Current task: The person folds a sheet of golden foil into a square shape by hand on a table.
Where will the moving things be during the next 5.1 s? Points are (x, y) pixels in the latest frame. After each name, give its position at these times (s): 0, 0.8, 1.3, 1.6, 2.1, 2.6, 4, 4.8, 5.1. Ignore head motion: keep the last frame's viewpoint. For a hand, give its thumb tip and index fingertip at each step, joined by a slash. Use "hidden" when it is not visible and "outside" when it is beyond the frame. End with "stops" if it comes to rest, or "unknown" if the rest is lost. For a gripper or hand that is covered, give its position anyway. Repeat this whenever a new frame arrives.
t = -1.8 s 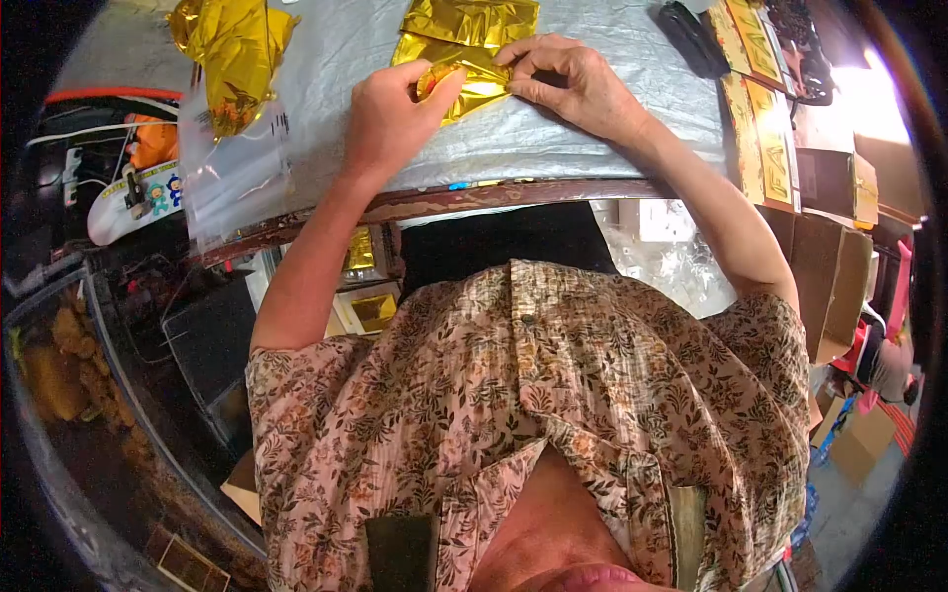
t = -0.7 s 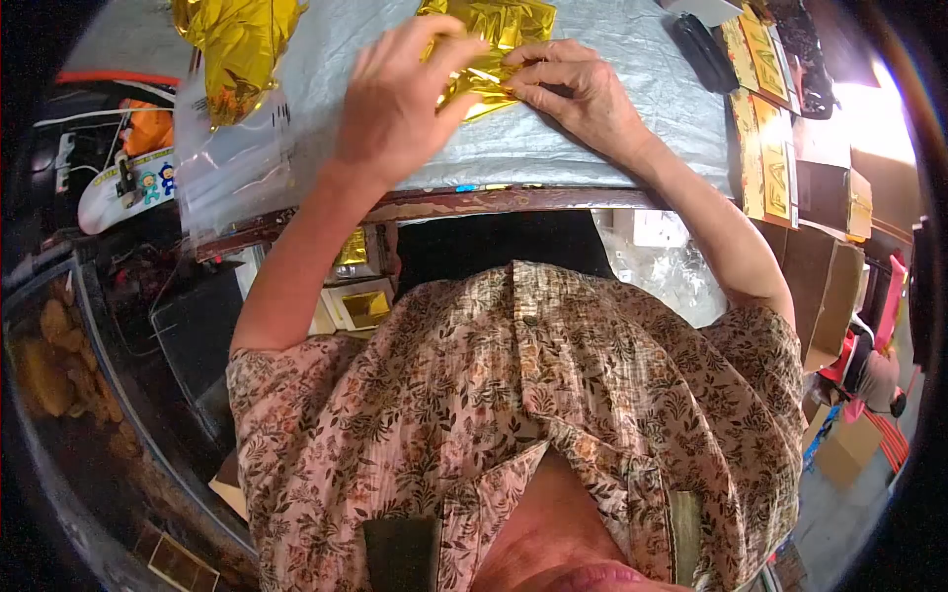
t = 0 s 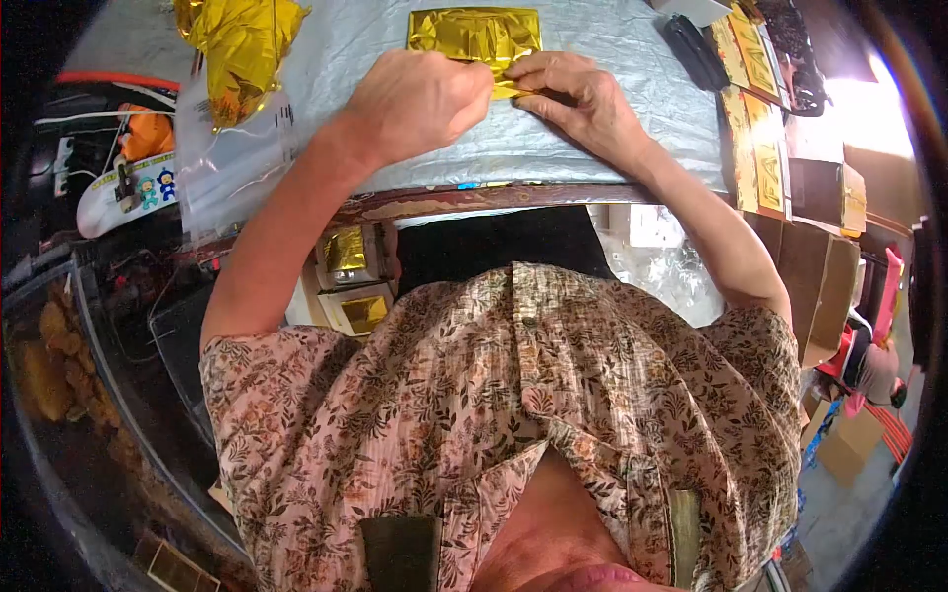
gold foil sheet: (476, 49) (472, 70) (470, 64) (470, 65) (478, 67) (477, 66) (493, 74) (509, 90) (546, 84)
left hand: (477, 94)/(451, 96) (467, 73)/(459, 71) (432, 102)/(407, 109) (432, 102)/(405, 115) (470, 79)/(481, 34) (468, 82)/(474, 33) (468, 63)/(478, 35) (482, 71)/(500, 53) (451, 24)/(516, 34)
right hand: (527, 103)/(518, 85) (535, 98)/(544, 91) (534, 97)/(541, 92) (532, 95)/(541, 92) (534, 94)/(543, 89) (513, 154)/(492, 80) (574, 71)/(546, 72) (583, 81)/(570, 79) (614, 84)/(604, 83)

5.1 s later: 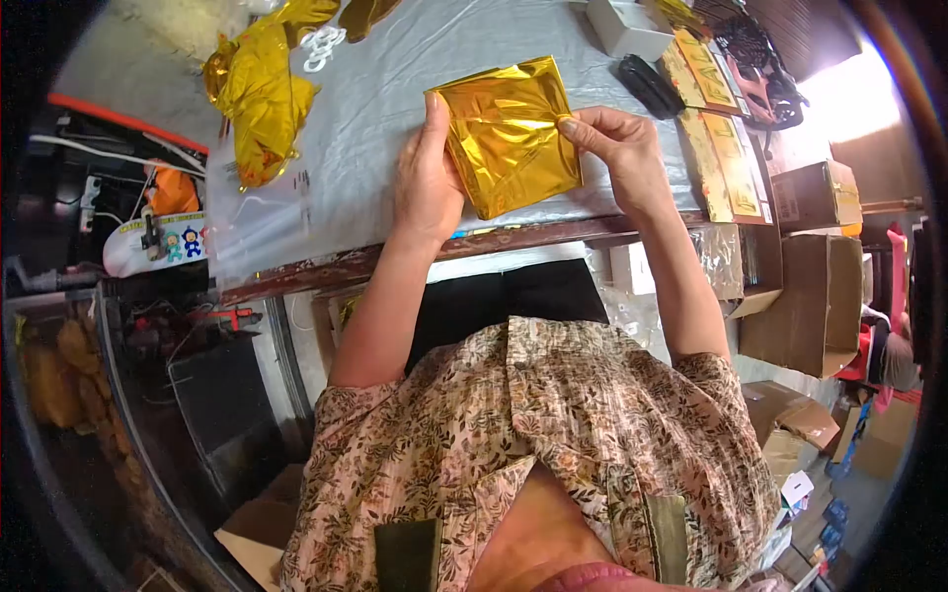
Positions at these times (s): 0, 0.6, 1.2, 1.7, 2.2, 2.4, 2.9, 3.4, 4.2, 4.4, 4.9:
gold foil sheet: (507, 136) (589, 93) (642, 93) (805, 175) (798, 187) (797, 196) (798, 185) (567, 120) (460, 130) stops
printed cardboard backing card: (702, 73) (702, 73) (702, 73) (702, 73) (709, 75) (701, 66) (734, 92) (475, 125) (454, 140) stops
left hand: (424, 96)/(479, 99) (553, 121)/(560, 124) (609, 24)/(610, 35) (714, 102)/(702, 84) (722, 67)/(700, 49) (719, 120)/(703, 98) (737, 67)/(727, 57) (420, 62)/(420, 59) (403, 78)/(404, 71) (335, 65)/(338, 61) (317, 35)/(321, 30)
right hand: (563, 127)/(558, 128) (640, 103)/(630, 101) (685, 110)/(674, 107) (822, 213)/(818, 202) (818, 222)/(812, 211) (815, 228)/(810, 219) (817, 223)/(811, 212) (624, 119)/(611, 124) (496, 107)/(502, 127) stops

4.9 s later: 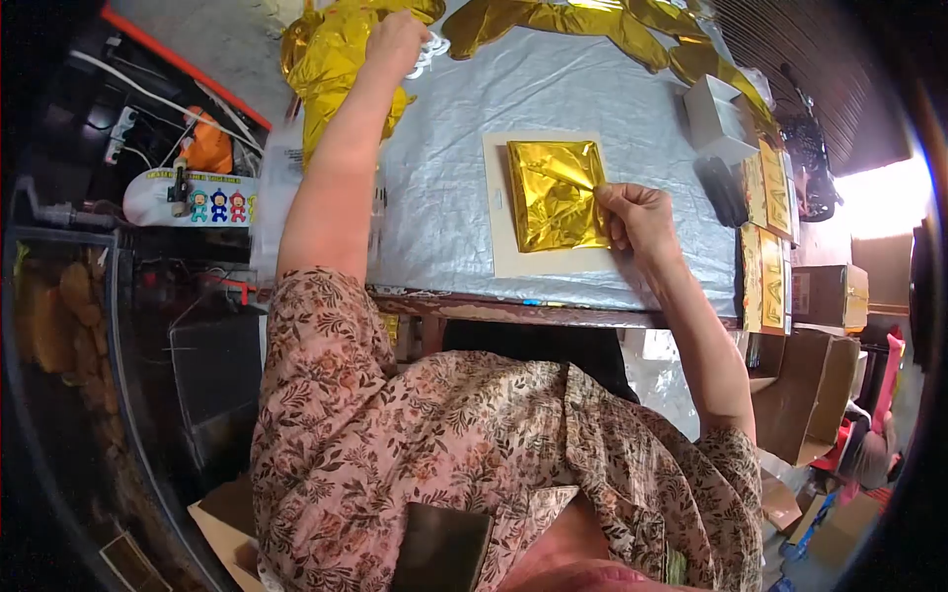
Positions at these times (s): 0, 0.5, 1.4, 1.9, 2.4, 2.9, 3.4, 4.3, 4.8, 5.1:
gold foil sheet: (558, 195) (587, 160) (572, 190) (553, 175) (548, 176) (549, 176) (553, 175) (558, 180) (555, 173) (548, 172)
printed cardboard backing card: (550, 204) (550, 204) (544, 183) stops
left hand: (419, 38)/(424, 34) (402, 24)/(411, 21) (515, 226)/(497, 155) (512, 201)/(496, 124) (565, 213)/(557, 137) (568, 216)/(553, 138) (549, 225)/(528, 137) (555, 213)/(569, 154) (571, 217)/(577, 146) (568, 218)/(583, 155)
right hand: (599, 187)/(599, 208) (627, 172)/(620, 180) (614, 190)/(612, 204) (590, 168)/(595, 189) (589, 165)/(588, 179) (568, 203)/(566, 141) (571, 209)/(573, 142) (572, 215)/(577, 142) (574, 221)/(573, 144) (592, 153)/(571, 121)

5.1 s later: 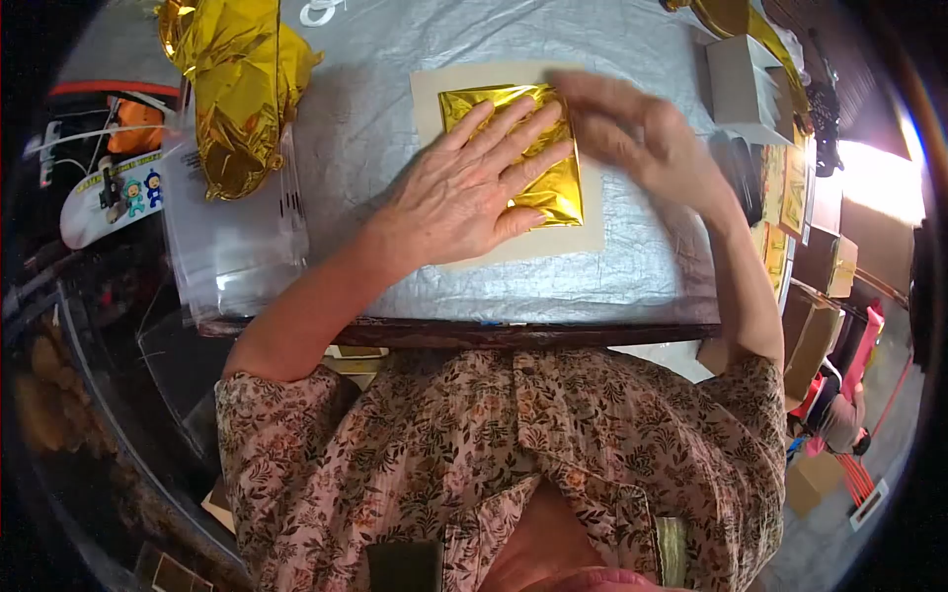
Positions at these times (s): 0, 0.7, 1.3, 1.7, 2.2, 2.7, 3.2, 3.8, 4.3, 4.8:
gold foil sheet: (514, 155) (510, 156) (514, 156) (519, 156) (518, 157) (520, 159) (522, 158) (567, 141) (583, 201) (629, 213)
printed cardboard backing card: (508, 161) (508, 161) (508, 161) (508, 161) (508, 161) (508, 161) (519, 158) (556, 150) (570, 200) (612, 214)
clear plastic bag: (237, 237) (237, 237) (237, 237) (237, 237) (237, 237) (237, 237) (237, 237) (237, 237) (252, 237) (240, 201)
left hand: (540, 219)/(567, 135) (546, 217)/(566, 145) (542, 213)/(566, 145) (541, 213)/(567, 147) (540, 215)/(564, 150) (541, 212)/(568, 140) (540, 211)/(565, 131) (209, 233)/(207, 211) (247, 243)/(244, 221) (212, 170)/(217, 161)
right hand: (581, 136)/(553, 82) (500, 94)/(501, 89) (494, 78)/(501, 64) (521, 69)/(530, 57) (608, 141)/(611, 143) (588, 136)/(592, 150) (576, 161)/(576, 166) (628, 182)/(614, 175) (639, 237)/(624, 226) (677, 256)/(665, 247)

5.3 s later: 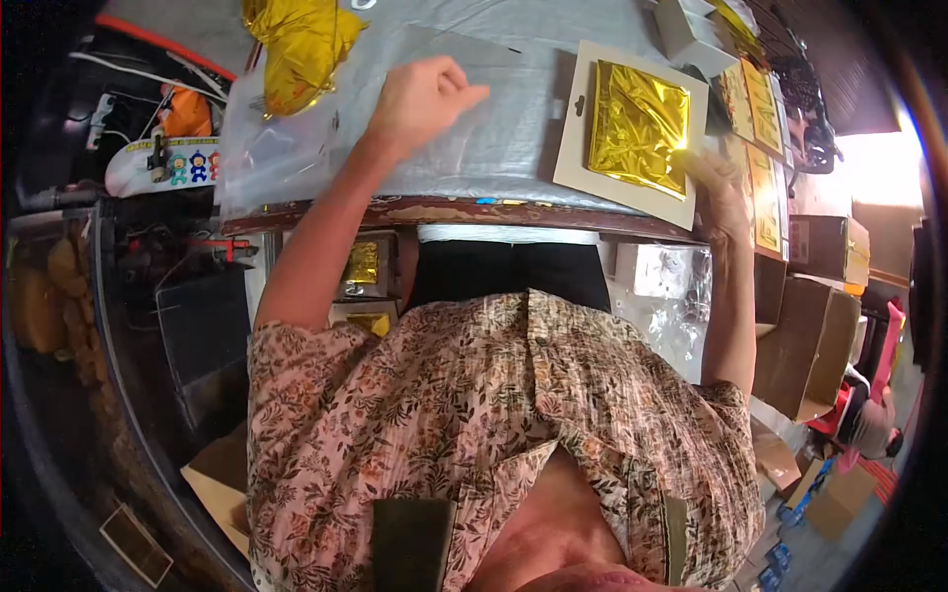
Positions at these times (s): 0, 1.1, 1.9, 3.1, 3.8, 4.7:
gold foil sheet: (638, 126) (579, 112) (572, 109) (481, 76) (488, 85) (515, 76)
printed cardboard backing card: (630, 133) (576, 123) (568, 116) (480, 83) (484, 90) (509, 79)
clear plastic bag: (459, 107) (441, 110) (464, 113) (475, 84) (488, 86) (515, 77)
left hand: (488, 97)/(460, 92) (488, 131)/(463, 111) (502, 103)/(485, 111) (502, 80)/(480, 27) (539, 100)/(562, 81) (438, 60)/(499, 44)
right hand: (684, 157)/(673, 153) (631, 121)/(620, 124) (620, 122)/(616, 132) (528, 86)/(532, 98) (554, 120)/(546, 131) (580, 116)/(573, 129)

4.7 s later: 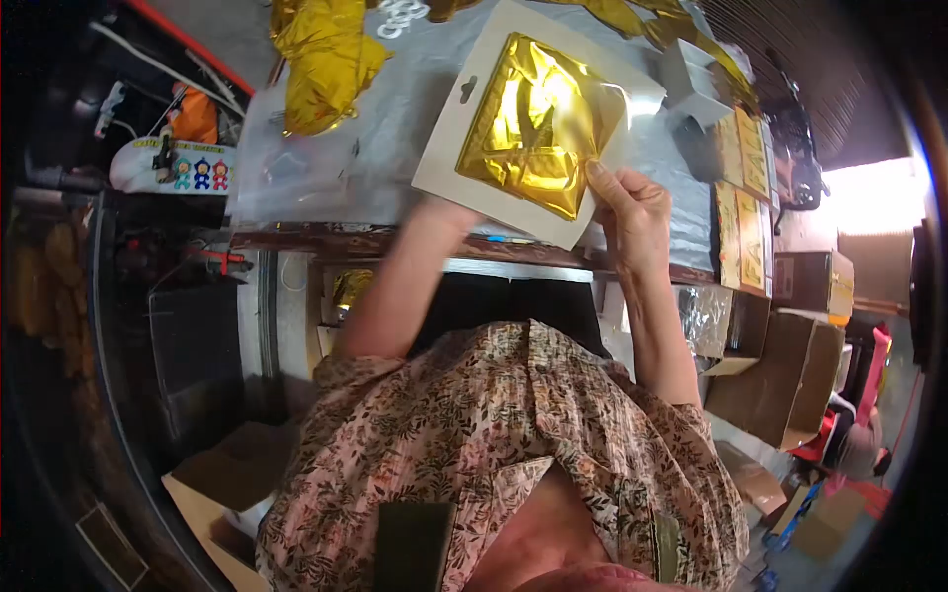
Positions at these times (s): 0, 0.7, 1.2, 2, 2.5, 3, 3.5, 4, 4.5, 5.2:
gold foil sheet: (536, 126) (567, 124) (557, 134) (554, 133) (546, 126) (545, 118) (549, 131) (560, 112) (574, 85) (566, 130)
printed cardboard backing card: (529, 127) (564, 132) (557, 143) (551, 137) (546, 131) (547, 123) (550, 137) (560, 117) (571, 90) (565, 135)
clear plastic bag: (536, 126) (571, 134) (563, 143) (558, 138) (553, 132) (553, 125) (557, 137) (566, 115) (574, 85) (566, 130)
thin clear straw: hidden hidden hidden hidden hidden (674, 98) (639, 96) hidden hidden hidden
left hand: (466, 103)/(524, 93) (519, 93)/(541, 98) (520, 102)/(534, 102) (525, 71)/(529, 76) (520, 59)/(532, 74) (509, 51)/(522, 67) (519, 62)/(527, 74) (506, 53)/(524, 68) (482, 55)/(511, 56) (493, 34)/(509, 33)
right hand: (591, 167)/(583, 178) (614, 192)/(615, 200) (607, 192)/(606, 196) (727, 90)/(722, 83) (717, 70)/(714, 70) (697, 114)/(694, 106) (663, 112)/(660, 107) (649, 77)/(666, 40) (665, 102)/(649, 95) (663, 102)/(646, 99)

